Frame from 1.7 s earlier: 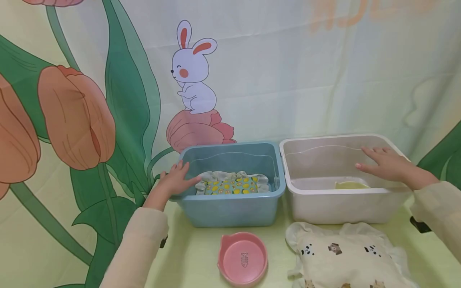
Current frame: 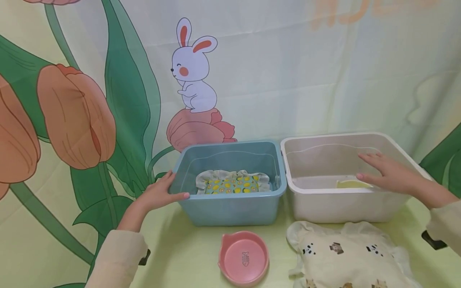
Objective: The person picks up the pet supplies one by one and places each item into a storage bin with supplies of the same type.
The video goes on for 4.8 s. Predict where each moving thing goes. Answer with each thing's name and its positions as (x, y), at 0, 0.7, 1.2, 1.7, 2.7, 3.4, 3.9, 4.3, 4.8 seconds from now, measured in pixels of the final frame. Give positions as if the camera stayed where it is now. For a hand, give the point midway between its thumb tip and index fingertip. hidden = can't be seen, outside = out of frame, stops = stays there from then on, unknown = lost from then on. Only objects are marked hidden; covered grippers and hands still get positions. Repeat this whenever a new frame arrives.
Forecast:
right hand: (338, 164) (338, 167) (336, 173) (334, 179) (330, 190) (326, 200) (324, 209) (323, 215) (323, 224)

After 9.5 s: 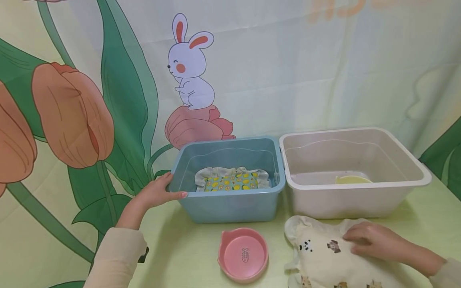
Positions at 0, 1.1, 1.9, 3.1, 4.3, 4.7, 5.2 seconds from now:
cream ruffled pillow with animal prints: (346, 259) (344, 257) (344, 258) (341, 251) (338, 245) stops
right hand: (328, 233) (330, 236) (334, 239) (332, 230) (330, 223) (330, 219) (329, 218)

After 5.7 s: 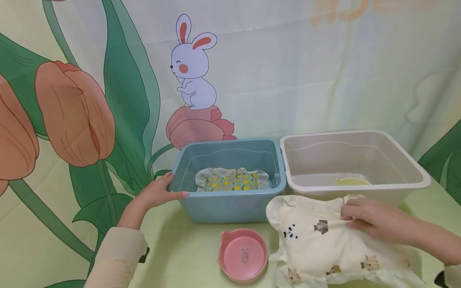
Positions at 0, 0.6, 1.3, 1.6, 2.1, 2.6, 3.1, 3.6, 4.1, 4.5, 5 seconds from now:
cream ruffled pillow with animal prints: (336, 241) (333, 236) (329, 228) (326, 222) (320, 211) (311, 200) (301, 191) (292, 186) (283, 180) (278, 177) (268, 173)
right hand: (330, 216) (328, 213) (326, 203) (323, 199) (317, 189) (310, 179) (302, 170) (294, 165) (284, 160) (279, 157) (272, 153)

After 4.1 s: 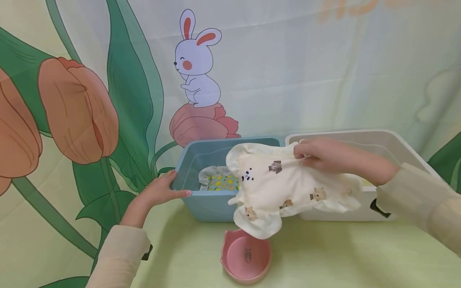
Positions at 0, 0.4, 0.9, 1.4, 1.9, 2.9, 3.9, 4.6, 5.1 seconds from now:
cream ruffled pillow with animal prints: (288, 181) (283, 177) (272, 173) (266, 170) (256, 166) (243, 162) (235, 160) (234, 163) (235, 168)
right hand: (290, 160) (285, 157) (277, 152) (270, 150) (261, 147) (250, 144) (242, 145) (240, 149) (238, 155)

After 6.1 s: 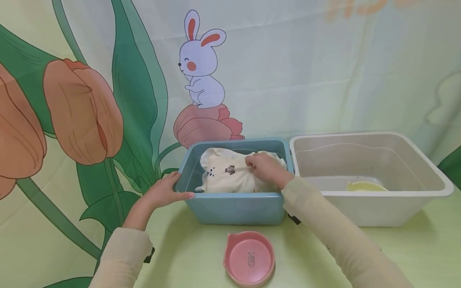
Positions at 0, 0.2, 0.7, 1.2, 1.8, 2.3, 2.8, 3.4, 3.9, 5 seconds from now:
right hand: (241, 166) (241, 167) (241, 171) (242, 173) (243, 175) (239, 178) (240, 178) unknown

